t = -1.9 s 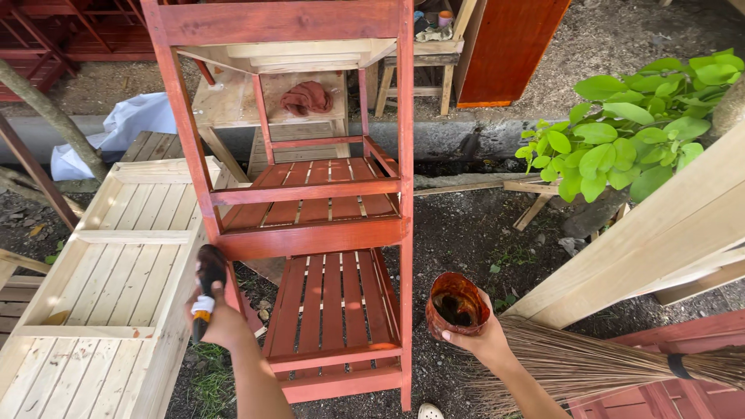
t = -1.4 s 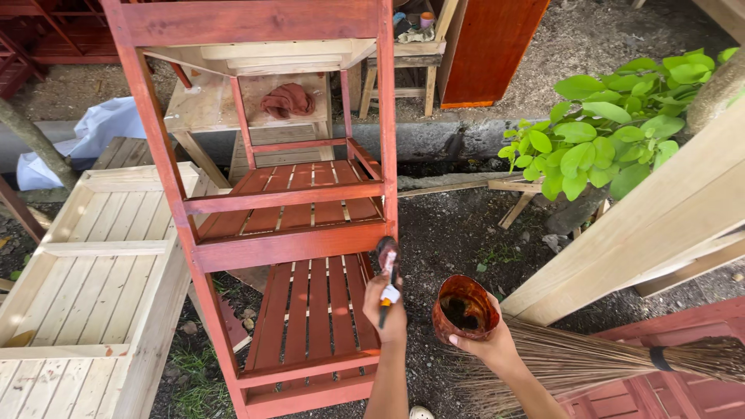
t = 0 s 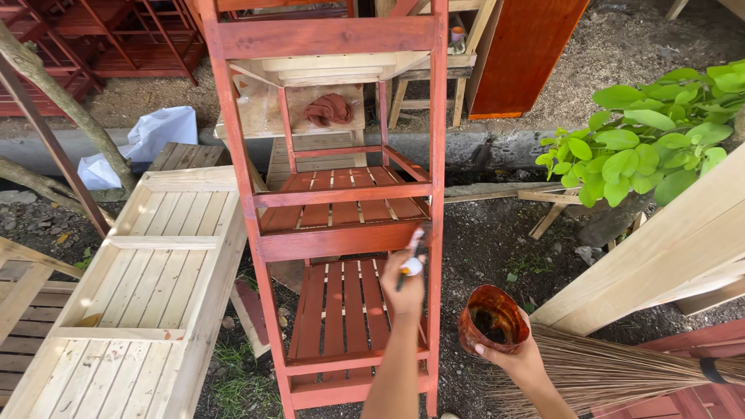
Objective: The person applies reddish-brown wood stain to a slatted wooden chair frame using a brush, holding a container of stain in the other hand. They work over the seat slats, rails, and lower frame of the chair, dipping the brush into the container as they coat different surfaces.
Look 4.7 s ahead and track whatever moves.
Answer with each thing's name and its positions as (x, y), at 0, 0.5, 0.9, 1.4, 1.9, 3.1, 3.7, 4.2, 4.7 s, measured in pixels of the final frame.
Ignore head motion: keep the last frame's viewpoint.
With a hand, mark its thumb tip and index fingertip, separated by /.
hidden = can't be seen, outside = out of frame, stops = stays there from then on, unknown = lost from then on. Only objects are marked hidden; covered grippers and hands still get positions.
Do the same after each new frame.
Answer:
paintbrush with orange and white handle: (413, 257) (243, 273) (409, 363) (446, 405) outside outside (399, 362) (397, 321) (397, 314)
reddish-brown stain container: (492, 322) (469, 340) (433, 357) (439, 373) (443, 416) outside (441, 382) (459, 377) (466, 383)
left hand: (419, 253)/(412, 250) (254, 267)/(240, 268) (406, 381)/(412, 360) (434, 409)/(442, 406) outside outside (393, 366)/(394, 351) (396, 310)/(398, 308) (403, 304)/(395, 300)
right hand: (479, 347)/(503, 305) (451, 367)/(480, 324) (414, 387)/(445, 338) (426, 416)/(446, 351) outside/(450, 391) outside (426, 403)/(450, 364) (443, 396)/(471, 360) (450, 402)/(480, 368)

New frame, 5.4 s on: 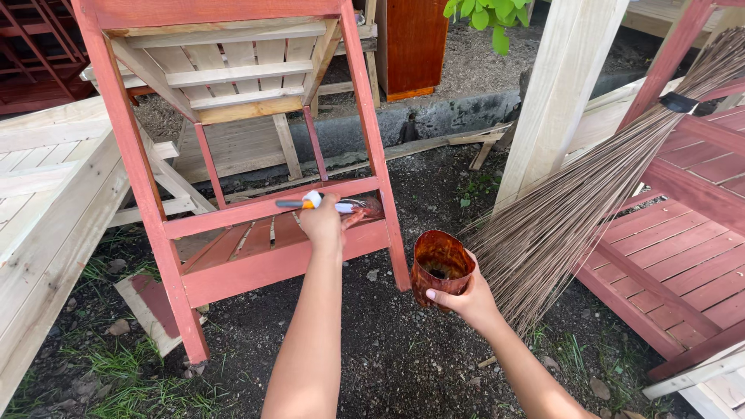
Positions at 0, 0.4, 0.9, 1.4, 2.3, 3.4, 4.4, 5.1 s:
paintbrush with orange and white handle: (334, 206) (348, 192) (277, 207) (187, 238) (209, 253) (257, 224) (199, 242) (245, 300)
reddish-brown stain container: (442, 268) (431, 266) (399, 264) (358, 276) (346, 282) (334, 299) (356, 299) (386, 297)
left hand: (336, 190)/(332, 193) (353, 178)/(341, 179) (278, 200)/(273, 204) (183, 257)/(185, 237) (227, 251)/(215, 245) (268, 230)/(251, 226) (213, 251)/(194, 236) (257, 298)/(245, 294)
right hand: (428, 293)/(452, 247) (419, 289)/(442, 244) (388, 294)/(408, 243) (352, 309)/(364, 257) (342, 313)/(349, 261) (345, 333)/(338, 269) (360, 332)/(356, 272) (380, 330)/(389, 274)

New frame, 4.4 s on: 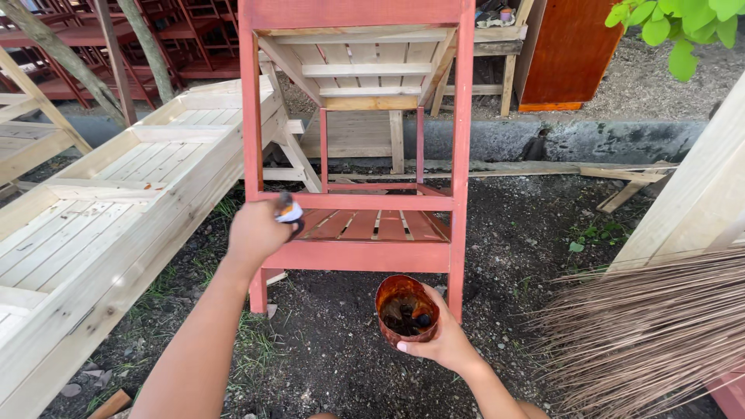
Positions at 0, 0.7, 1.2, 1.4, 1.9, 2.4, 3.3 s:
paintbrush with orange and white handle: (289, 214) (308, 276) (300, 216) (300, 202) (312, 204) (306, 202) (294, 186)
reddish-brown stain container: (407, 311) (439, 321) (450, 324) (424, 326) (420, 332) (411, 329) (419, 327)
left hand: (296, 225)/(286, 208) (318, 278)/(309, 270) (313, 228)/(290, 208) (301, 216)/(301, 192) (298, 210)/(301, 205) (292, 215)/(297, 206) (284, 202)/(289, 189)
right hand: (399, 345)/(417, 285) (421, 350)/(451, 298) (432, 355)/(463, 302) (408, 357)/(433, 303) (406, 365)/(428, 309) (397, 364)/(420, 305) (405, 361)/(431, 304)

